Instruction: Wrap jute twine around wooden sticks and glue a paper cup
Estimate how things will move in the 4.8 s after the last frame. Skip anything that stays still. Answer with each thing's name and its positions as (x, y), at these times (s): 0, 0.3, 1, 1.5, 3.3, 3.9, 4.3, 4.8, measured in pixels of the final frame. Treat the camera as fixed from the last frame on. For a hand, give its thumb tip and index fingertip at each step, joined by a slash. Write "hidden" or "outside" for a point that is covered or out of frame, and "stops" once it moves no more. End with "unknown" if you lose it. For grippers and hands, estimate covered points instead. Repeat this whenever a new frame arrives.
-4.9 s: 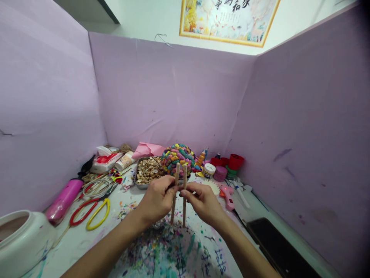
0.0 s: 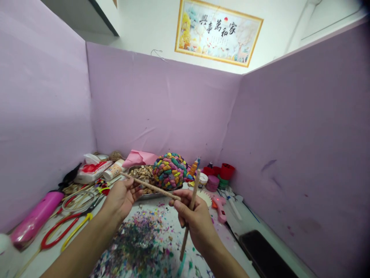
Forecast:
twine-wrapped wooden stick: (150, 186) (139, 192) (157, 225) (152, 226) hidden (145, 213) (157, 204) (169, 215)
twine-wrapped wooden stick: (190, 215) (186, 224) (177, 217) (174, 212) (166, 227) (171, 212) (185, 216) (188, 215)
right hand: (174, 201)/(174, 194) (170, 204)/(167, 199) (177, 210)/(173, 234) (172, 207)/(166, 230) (163, 216)/(162, 209) (166, 217)/(178, 228) (169, 213)/(170, 210) (174, 215)/(173, 209)

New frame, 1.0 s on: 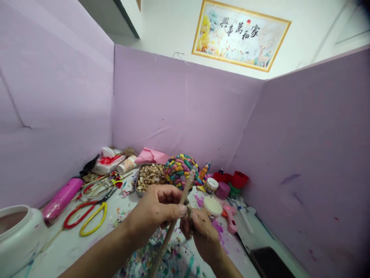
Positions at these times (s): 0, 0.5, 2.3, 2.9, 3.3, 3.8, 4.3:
twine-wrapped wooden stick: (173, 223) (167, 222) hidden (153, 209) (166, 202) (181, 216) (203, 196)
twine-wrapped wooden stick: (191, 219) (188, 213) (179, 226) (184, 212) (199, 219) (202, 219) (216, 212)
left hand: (188, 210)/(187, 210) (185, 205)/(184, 203) unknown
right hand: (191, 212)/(186, 235) (187, 208)/(179, 229) (177, 215)/(175, 209) (179, 217)/(191, 229) (183, 213)/(184, 210) (188, 216)/(187, 210) (200, 199)/(198, 193)

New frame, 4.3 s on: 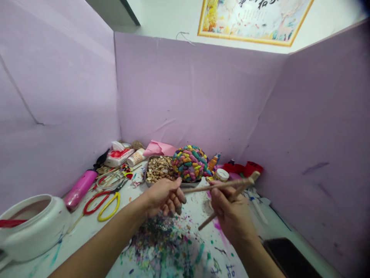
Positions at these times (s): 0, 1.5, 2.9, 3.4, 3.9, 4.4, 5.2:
twine-wrapped wooden stick: (213, 187) (206, 207) (182, 214) (187, 244) stops
twine-wrapped wooden stick: (227, 202) (227, 215) (181, 212) (187, 222) (194, 238) (202, 254) (208, 220)
thin white tape roll: (109, 181) (109, 181) (109, 181) (109, 181) (109, 181) (113, 180) (179, 193)
left hand: (183, 178)/(183, 194) (208, 224)/(207, 234) (187, 245)/(179, 257) (134, 183)/(136, 188) (117, 189)/(115, 184) (118, 185)/(118, 179) (179, 205)/(181, 209)
right hand: (210, 189)/(207, 183) (227, 198)/(223, 215) (186, 205)/(182, 203) unknown

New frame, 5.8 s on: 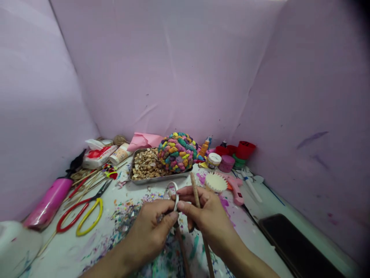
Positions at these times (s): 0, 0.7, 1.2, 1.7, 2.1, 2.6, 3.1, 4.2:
twine-wrapped wooden stick: (202, 224) (205, 237) (191, 207) (180, 220) (179, 232) (181, 234) (206, 252) (189, 229)
thin white tape roll: (171, 198) (153, 219) (131, 226) outside outside outside (133, 275) outside
left hand: (179, 213)/(182, 226) (164, 215)/(171, 214) (150, 203)/(148, 213) (153, 219)/(144, 229) (157, 224)/(150, 236) (161, 224)/(154, 236) (162, 213)/(147, 226) (171, 218)/(161, 230)
right hand: (176, 203)/(178, 194) (178, 210)/(181, 213) (182, 204)/(174, 206) (177, 223)/(168, 210) (173, 230)/(163, 221) (175, 232)/(163, 224) (178, 226)/(159, 209) (176, 220)/(168, 210)

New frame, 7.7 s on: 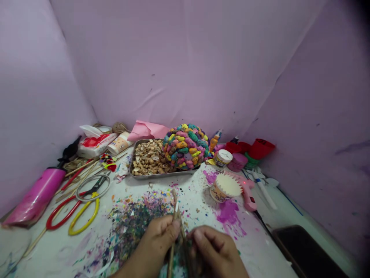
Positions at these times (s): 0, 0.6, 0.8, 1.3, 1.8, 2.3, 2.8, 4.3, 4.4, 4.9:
twine-wrapped wooden stick: (173, 243) (186, 244) (187, 249) (187, 253) stops
left hand: (185, 219)/(185, 241) (197, 243)/(190, 252) (199, 242)/(190, 252) (200, 244)/(190, 254) (201, 243)/(189, 253) (200, 243)/(189, 254) (201, 244)/(188, 254) (200, 245)/(188, 254) (200, 245)/(187, 254) (196, 244)/(193, 224)
right hand: (194, 224)/(188, 230) (191, 215)/(188, 224) (192, 218)/(190, 228) (194, 216)/(193, 229) (193, 219)/(192, 229) (194, 219)/(190, 227) (193, 221)/(190, 226) (194, 219)/(191, 228) (193, 217)/(193, 232) (192, 226)/(192, 238)

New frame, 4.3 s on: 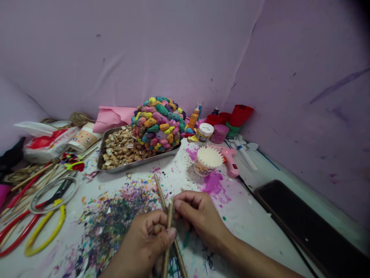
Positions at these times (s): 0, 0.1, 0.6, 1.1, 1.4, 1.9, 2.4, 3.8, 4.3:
left hand: (181, 228)/(171, 240) (181, 229)/(170, 240) (175, 230)/(174, 208) (169, 230)/(169, 212) (169, 229)/(169, 212) (173, 230)/(171, 213) (173, 230)/(171, 213) (174, 230)/(170, 215) (174, 231)/(172, 218)
right hand: (173, 203)/(172, 213) (172, 201)/(174, 217) (168, 213)/(172, 223) (169, 208)/(171, 218) (169, 210)/(170, 219) (170, 211)/(173, 219) (173, 211)/(173, 217) (170, 213)/(172, 216) (168, 209)/(170, 209)

